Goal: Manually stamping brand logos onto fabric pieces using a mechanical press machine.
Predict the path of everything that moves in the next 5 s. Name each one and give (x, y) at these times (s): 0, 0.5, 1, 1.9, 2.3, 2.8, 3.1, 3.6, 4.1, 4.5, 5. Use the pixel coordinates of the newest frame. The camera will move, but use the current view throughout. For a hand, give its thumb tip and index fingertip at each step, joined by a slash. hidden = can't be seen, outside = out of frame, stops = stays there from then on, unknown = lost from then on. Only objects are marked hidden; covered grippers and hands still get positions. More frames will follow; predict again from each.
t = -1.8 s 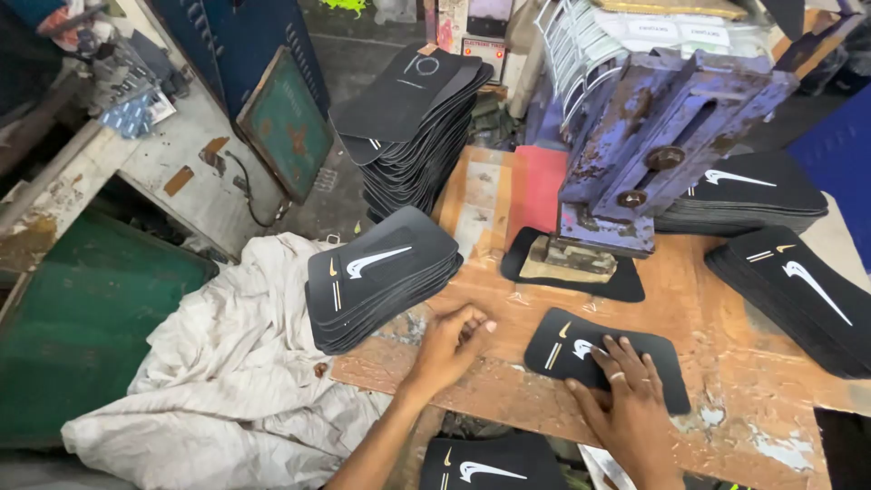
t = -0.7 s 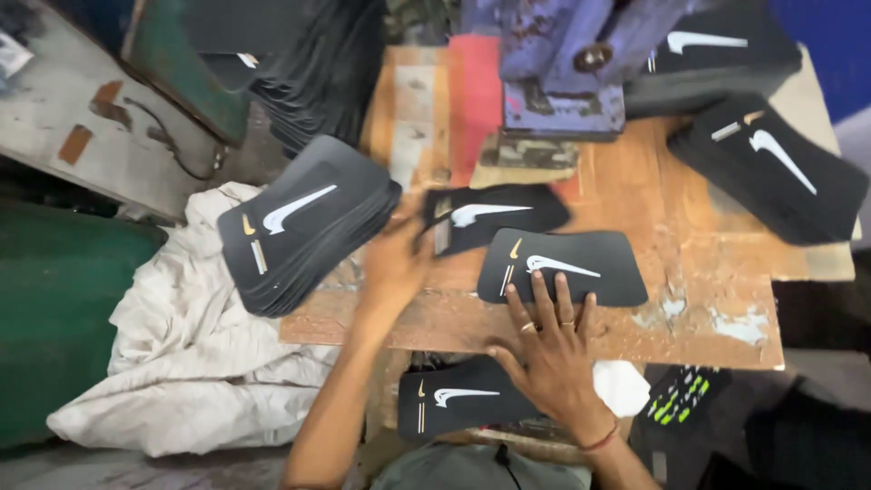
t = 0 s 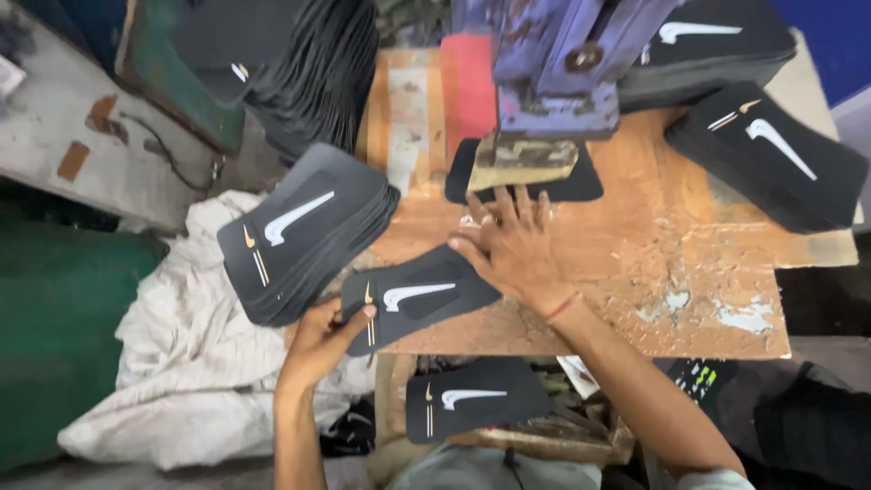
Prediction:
black fabric piece with white swoosh: (419, 295) (414, 295) (287, 216) (294, 222) (294, 222) (294, 222) (294, 222) (294, 222) (294, 222) (294, 222) hidden
black fabric piece with white swoosh: (524, 170) (519, 171) (519, 171) (519, 171) (519, 171) (521, 166) (522, 181) (408, 293) (415, 292) (414, 285) (292, 220)
black fabric piece with white swoosh: (778, 150) (778, 150) (778, 150) (562, 259) (561, 258) (561, 258) (557, 259) (523, 167) (518, 174) stops
left hand: (369, 311)/(374, 305) (368, 309)/(371, 311) (243, 242)/(198, 196) (418, 266)/(412, 242) (421, 266)/(415, 242) (453, 186)/(435, 165) (453, 188)/(440, 193) (369, 306)/(371, 294) (375, 304)/(376, 291) (372, 304)/(367, 299) (244, 253)/(180, 211)
right hand: (455, 244)/(470, 193) (506, 318)/(518, 274) (516, 313)/(522, 277) (538, 289)/(558, 265) (543, 289)/(560, 266) (540, 287)/(557, 264) (492, 329)/(511, 273) (456, 244)/(473, 185) (489, 299)/(494, 246) (507, 318)/(515, 278) (712, 187)/(794, 136)

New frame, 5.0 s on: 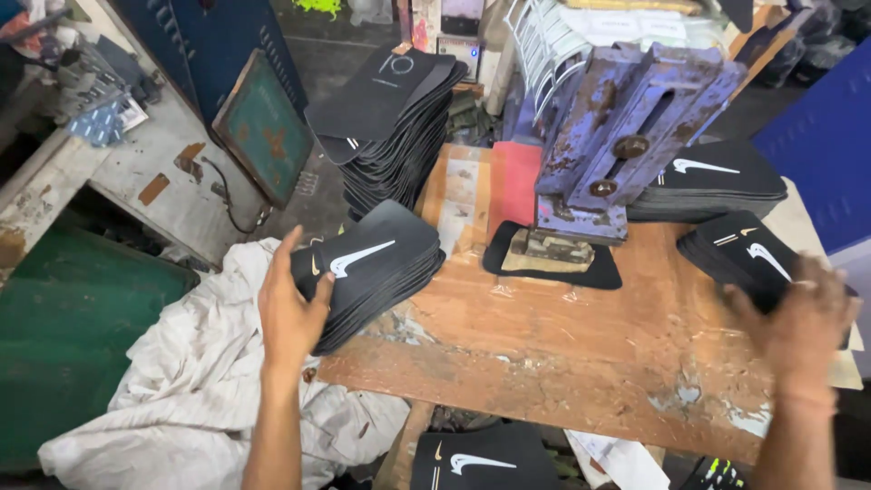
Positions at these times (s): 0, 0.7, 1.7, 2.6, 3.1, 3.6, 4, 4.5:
black fabric piece with white swoosh: (553, 257) (553, 257) (558, 244) (449, 344) (446, 341) (356, 245) stops
black fabric piece with white swoosh: (769, 263) (579, 337) (575, 334) (557, 254) stops
black fabric piece with white swoosh: hidden (771, 266) (771, 266) (771, 266) (771, 266) (778, 269) (614, 340) (567, 337)
left hand: (327, 272)/(295, 229) (462, 321)/(460, 315) (500, 242)/(493, 249) (405, 348)/(403, 353) (406, 344)/(401, 348) (321, 265)/(294, 224) (396, 311)/(390, 298) (449, 322)/(445, 304)
right hand: (724, 290)/(793, 255) (556, 361)/(572, 336) (549, 361)/(561, 332) (492, 311)/(510, 267) (532, 377)/(546, 340) (757, 306)/(768, 282) (611, 364)/(619, 340) (548, 360)/(566, 336)

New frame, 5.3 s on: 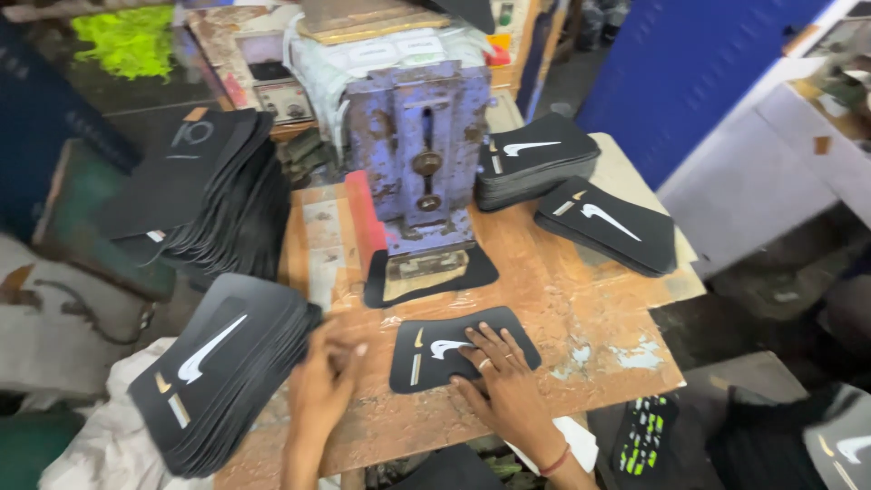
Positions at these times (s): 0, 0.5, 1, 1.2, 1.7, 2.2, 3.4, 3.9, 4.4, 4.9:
black fabric piece with white swoosh: (431, 275) (436, 268) (317, 433) (360, 415) (362, 399) (330, 408) (230, 352) stops
black fabric piece with white swoosh: (464, 350) (464, 350) (443, 292) (434, 272) (430, 261) (427, 274) (427, 274) (427, 274) (427, 274) (435, 272)
black fabric piece with white swoosh: (608, 222) (608, 222) (608, 222) (608, 222) (608, 222) (608, 222) (608, 222) (480, 347) stops
left hand: (362, 349)/(335, 322) (379, 284)/(374, 294) (295, 440)/(286, 425) (300, 432)/(298, 419) (316, 417)/(316, 417) (282, 423)/(278, 412) (262, 390)/(197, 327) (371, 379)/(356, 348) (371, 327)/(346, 301) (380, 290)/(374, 291)
right hand: (455, 381)/(462, 351) (456, 382)/(464, 350) (403, 378)/(415, 314) (382, 344)/(395, 287) (394, 348)/(392, 298) (436, 389)/(431, 339) (542, 327)/(540, 300) (453, 379)/(461, 347) stops

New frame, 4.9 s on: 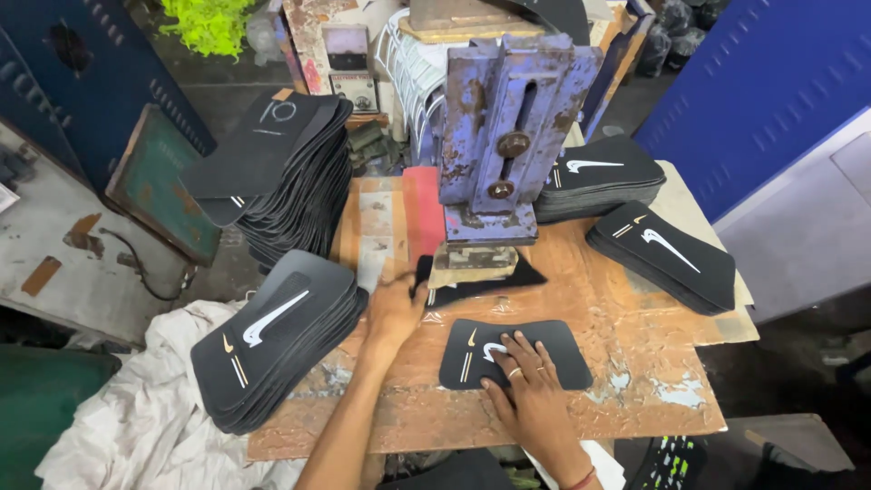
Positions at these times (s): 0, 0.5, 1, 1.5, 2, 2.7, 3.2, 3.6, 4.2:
black fabric piece with white swoosh: (479, 275) (369, 395) (388, 391) (294, 325) (275, 319) stops
black fabric piece with white swoosh: (514, 355) (488, 287) (475, 271) (475, 276) (475, 276) (475, 276) (475, 276) (475, 276) (479, 268)
black fabric piece with white swoosh: (667, 250) (667, 250) (667, 250) (667, 250) (667, 250) (658, 260) (516, 337) stops
left hand: (421, 284)/(414, 284) (331, 409)/(334, 399) (353, 393)/(355, 389) (259, 354)/(244, 334) (291, 361)/(237, 295) (375, 365)/(368, 360) (392, 354)/(383, 353) (393, 344)/(386, 332) (416, 279)/(410, 293)
right hand: (485, 385)/(493, 353) (442, 359)/(454, 300) (418, 338)/(429, 291) (485, 404)/(489, 357) (481, 405)/(488, 364) (633, 283)/(649, 253) (493, 370)/(500, 338) (495, 372)/(500, 359) (470, 388)/(483, 346)

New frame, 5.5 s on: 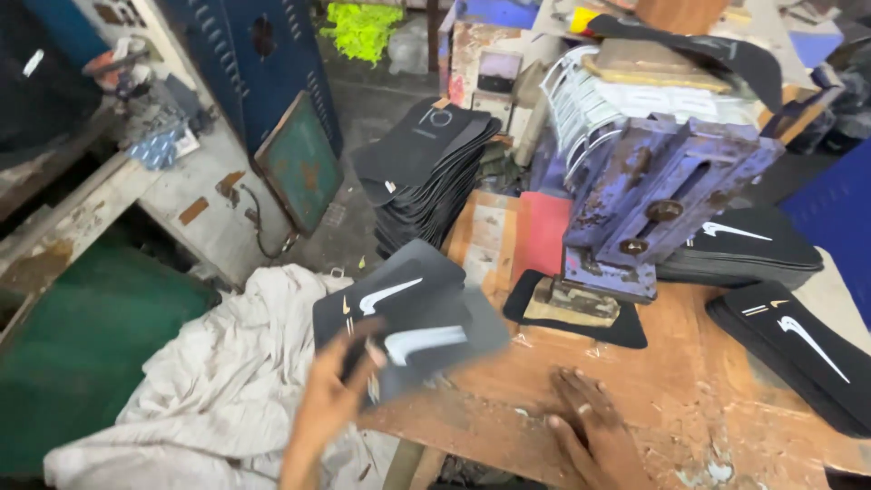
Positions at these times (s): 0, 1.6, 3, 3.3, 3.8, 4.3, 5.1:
black fabric piece with white swoosh: (426, 343) (385, 304) stops
black fabric piece with white swoosh: (574, 310) (574, 310) (584, 311) (475, 382) (463, 408) (465, 405) (411, 325)
black fabric piece with white swoosh: (808, 347) (617, 378) (607, 404) (608, 409) (572, 315) stops
left hand: (382, 358)/(378, 331) (491, 381)/(489, 370) (522, 304)/(514, 315) (413, 405)/(404, 404) (421, 408)/(423, 404) (427, 393)/(424, 393) (365, 339)/(359, 307)
right hand: (553, 421)/(559, 377) (585, 410)/(603, 385) (568, 435)/(584, 404) (547, 478)/(574, 417) (507, 373)/(529, 323) (532, 406)/(543, 361) (577, 443)/(589, 406)

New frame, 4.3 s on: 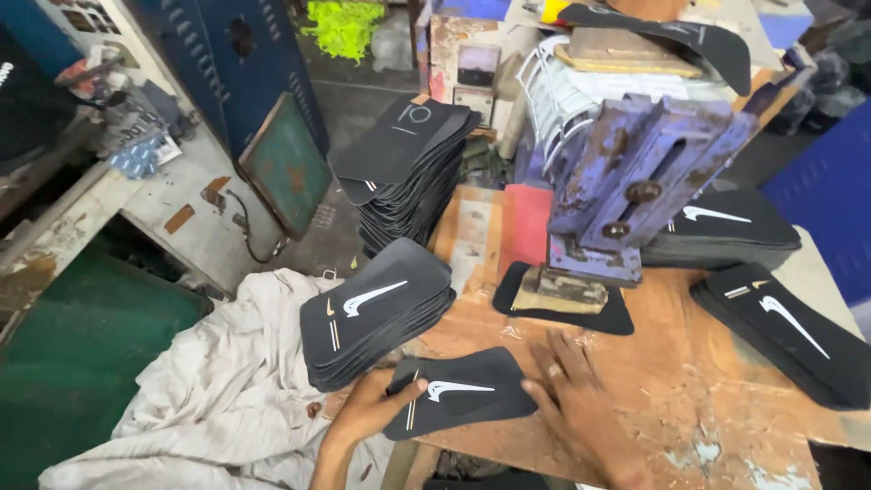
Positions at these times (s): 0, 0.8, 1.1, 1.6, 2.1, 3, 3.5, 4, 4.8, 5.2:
black fabric piece with white swoosh: (460, 392) (402, 315) (377, 292) (378, 290) (378, 290) (378, 290) (378, 290) (378, 290) hidden hidden
black fabric piece with white swoosh: (563, 299) (563, 299) (563, 299) (563, 299) (563, 299) (563, 299) (571, 293) (471, 421) (374, 292) (374, 292)
black fabric piece with white swoosh: (791, 327) (791, 327) (788, 330) (624, 389) (621, 388) (621, 388) (621, 388) (621, 388) (588, 377) (563, 294)
left hand: (423, 382)/(420, 382) (357, 331)/(349, 300) (336, 303)/(309, 265) (465, 358)/(453, 330) (469, 364)/(468, 359) (525, 415)/(517, 411) (509, 287)/(510, 285) (410, 424)/(410, 395) (396, 339)/(391, 326) (486, 309)/(495, 279)
right hand: (526, 389)/(534, 344) (571, 422)/(582, 386) (751, 344)/(769, 323) (589, 413)/(605, 388) (589, 412)/(607, 385) (589, 413)/(605, 386) (584, 412)/(599, 390) (588, 418)/(600, 394) (525, 453)/(550, 391) (506, 354)/(525, 304)

